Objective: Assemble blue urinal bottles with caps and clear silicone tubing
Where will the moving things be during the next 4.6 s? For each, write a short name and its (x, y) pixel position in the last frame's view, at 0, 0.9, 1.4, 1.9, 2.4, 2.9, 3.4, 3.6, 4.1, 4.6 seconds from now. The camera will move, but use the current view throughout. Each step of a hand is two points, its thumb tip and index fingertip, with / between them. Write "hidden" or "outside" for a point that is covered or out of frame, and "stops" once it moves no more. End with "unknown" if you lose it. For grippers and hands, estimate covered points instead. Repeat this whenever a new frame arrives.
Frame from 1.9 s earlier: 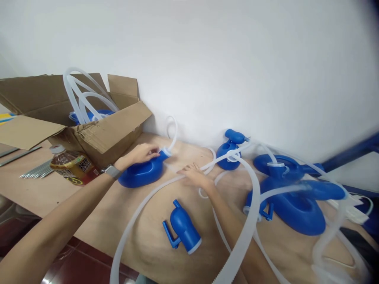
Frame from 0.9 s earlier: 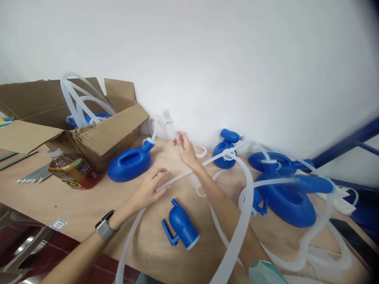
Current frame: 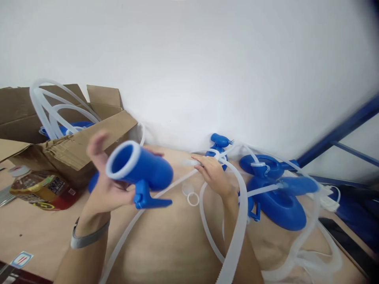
blue funnel cup with handle: (142, 169) (167, 167) (175, 179) (184, 186) (180, 184) (181, 177) (182, 184) (183, 184) (166, 162) (167, 164)
clear silicone tube: (210, 158) (213, 162) (220, 170) (223, 174) (222, 173) (219, 171) (222, 170) (220, 171) (213, 151) (217, 151)
left hand: (154, 193)/(126, 142) (170, 176)/(167, 163) (172, 182)/(178, 158) (179, 192)/(181, 168) (176, 191)/(174, 167) (184, 190)/(173, 171) (182, 190)/(179, 166) (178, 187)/(180, 167) (177, 173)/(162, 149) (178, 177)/(162, 151)
right hand: (195, 165)/(189, 158) (206, 162)/(206, 175) (212, 162)/(218, 180) (217, 162)/(223, 184) (215, 163)/(218, 185) (211, 164)/(215, 182) (215, 161)/(216, 181) (211, 161)/(215, 180) (218, 153)/(208, 160) (213, 154)/(203, 155)

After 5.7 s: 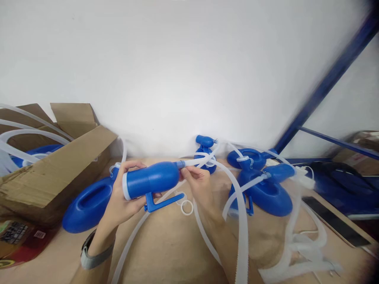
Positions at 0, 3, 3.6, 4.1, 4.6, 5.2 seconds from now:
blue funnel cup with handle: (152, 180) (87, 188) (162, 185) (167, 192) (169, 195) (168, 203)
clear silicone tube: (195, 162) (149, 184) (166, 164) (168, 163) (170, 165) (172, 164)
translucent cap: hidden (208, 187) (178, 174) (182, 183) (186, 187) (187, 194)
left hand: (159, 194)/(142, 169) (81, 192)/(99, 160) (168, 192)/(168, 171) (170, 203)/(172, 176) (173, 204)/(171, 189) (170, 205)/(170, 186)
right hand: (179, 166)/(177, 174) (204, 178)/(203, 182) (175, 177)/(168, 163) (186, 174)/(171, 164) (184, 190)/(177, 165) (166, 223)/(164, 170)

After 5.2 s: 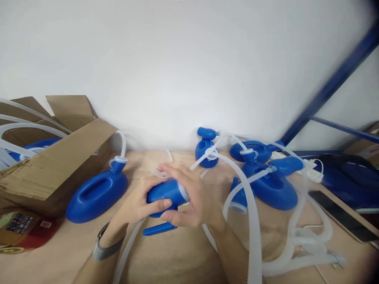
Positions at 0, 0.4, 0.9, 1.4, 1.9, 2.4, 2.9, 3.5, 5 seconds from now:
blue funnel cup with handle: (166, 197) (166, 201) (169, 209) (175, 213) (177, 190) (173, 192) (177, 206) (175, 192) (172, 187)
clear silicone tube: (170, 157) (167, 154) (170, 154) (167, 157) (162, 163) (161, 162) (175, 162) (169, 157) (174, 157)
translucent cap: (184, 190) (184, 189) (188, 201) (190, 190) (191, 183) (188, 189) (191, 200) (192, 192) (191, 188)
left hand: (167, 199)/(169, 180) (171, 193)/(176, 187) (174, 195)/(179, 195) (188, 210)/(190, 203) (184, 202)/(173, 170) (183, 204)/(171, 173) (179, 185)/(188, 200) (168, 186)/(178, 175) (170, 176)/(169, 187)
right hand: (161, 220)/(159, 164) (161, 260)/(164, 156) (191, 185)/(159, 163) (177, 184)/(153, 168) (186, 158)/(169, 159) (178, 177)/(166, 173) (185, 212)/(162, 182) (182, 199)/(175, 164) (177, 174)/(176, 170)

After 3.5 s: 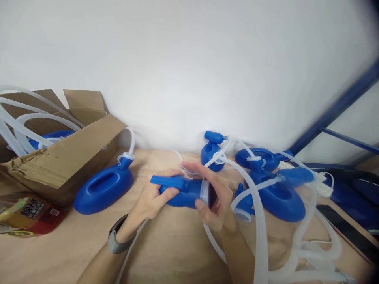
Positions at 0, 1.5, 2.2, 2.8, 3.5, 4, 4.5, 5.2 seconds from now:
blue funnel cup with handle: (185, 192) (181, 187) (180, 185) (180, 184) (180, 183) (172, 171) (184, 187) (183, 182)
clear silicone tube: (180, 158) (184, 158) (184, 159) (183, 158) (184, 158) (166, 204) (184, 159) (177, 207)
translucent cap: (207, 194) (202, 190) (201, 188) (202, 185) (201, 182) (187, 164) (202, 189) (200, 179)
left hand: (180, 186)/(187, 176) (180, 176)/(177, 187) (178, 174)/(179, 178) (178, 173)/(178, 177) (177, 174)/(177, 169) (160, 155)/(169, 166) (181, 173)/(182, 181) (177, 162)/(180, 174)
right hand: (194, 200)/(192, 164) (189, 175)/(188, 170) (189, 178)/(187, 174) (191, 172)/(186, 171) (188, 175)/(186, 169) (188, 179)/(187, 155) (213, 154)/(191, 146) (210, 152)/(194, 146)

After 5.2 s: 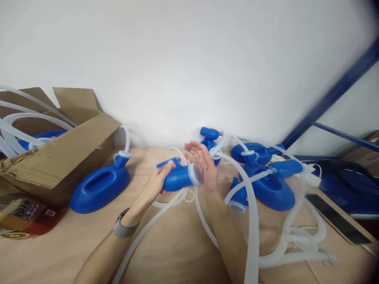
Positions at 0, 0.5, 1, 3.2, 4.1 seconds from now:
blue urinal bottle: (100, 188) (100, 188) (100, 188) (118, 177) (118, 166)
blue funnel cup with handle: (179, 177) (167, 165) (170, 169) (96, 161) (110, 146)
clear silicone tube: (174, 202) (181, 210) (182, 213) (166, 179) (176, 171)
translucent cap: (195, 174) (176, 148) (179, 151) (95, 148) (100, 143)
left hand: (172, 159)/(176, 170) (157, 152)/(171, 158) (158, 158)/(177, 166) (84, 169)/(99, 166) (130, 174)/(129, 161)
right hand: (204, 148)/(189, 142) (164, 181)/(179, 142) (156, 188)/(184, 148) (104, 207)/(99, 191) (182, 202)/(177, 191)

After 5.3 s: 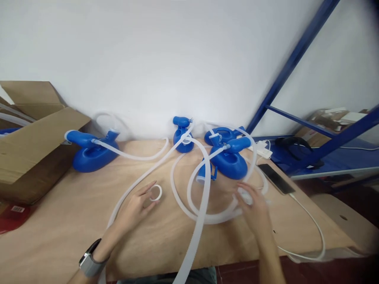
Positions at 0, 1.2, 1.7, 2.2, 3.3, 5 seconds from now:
white plastic ring: (155, 192) (153, 186) (152, 185) (149, 179) (132, 204) hidden
blue urinal bottle: (220, 136) (220, 135) (288, 107) (202, 144) (150, 182) (159, 201)
left hand: (156, 198)/(153, 203) (155, 188)/(156, 181) (156, 187)/(156, 181) (149, 184)/(148, 175) (125, 216)/(129, 199) unknown
right hand: (232, 190)/(232, 186) (238, 124)/(240, 124) (271, 92)/(311, 79) (210, 140)/(261, 98) (138, 211)/(130, 190) (144, 204)/(154, 188)

